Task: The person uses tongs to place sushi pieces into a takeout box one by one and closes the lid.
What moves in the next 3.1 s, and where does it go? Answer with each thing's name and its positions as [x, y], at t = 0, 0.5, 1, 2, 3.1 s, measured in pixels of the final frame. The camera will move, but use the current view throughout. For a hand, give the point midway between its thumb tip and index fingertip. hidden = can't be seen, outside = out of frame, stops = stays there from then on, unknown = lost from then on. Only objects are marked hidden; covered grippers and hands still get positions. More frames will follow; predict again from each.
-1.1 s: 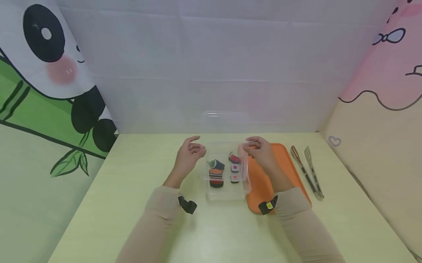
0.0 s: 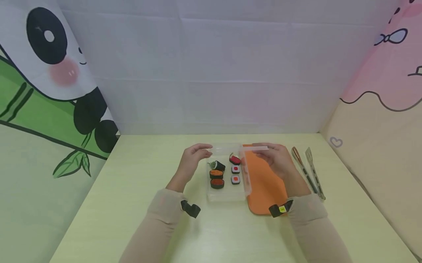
clear plastic lid: [237, 148] [229, 161] [228, 164] [226, 169] [227, 170]
left hand: [204, 148] [204, 153] [203, 157] [205, 168] [205, 158]
right hand: [250, 147] [240, 154] [239, 159] [237, 166] [235, 155]

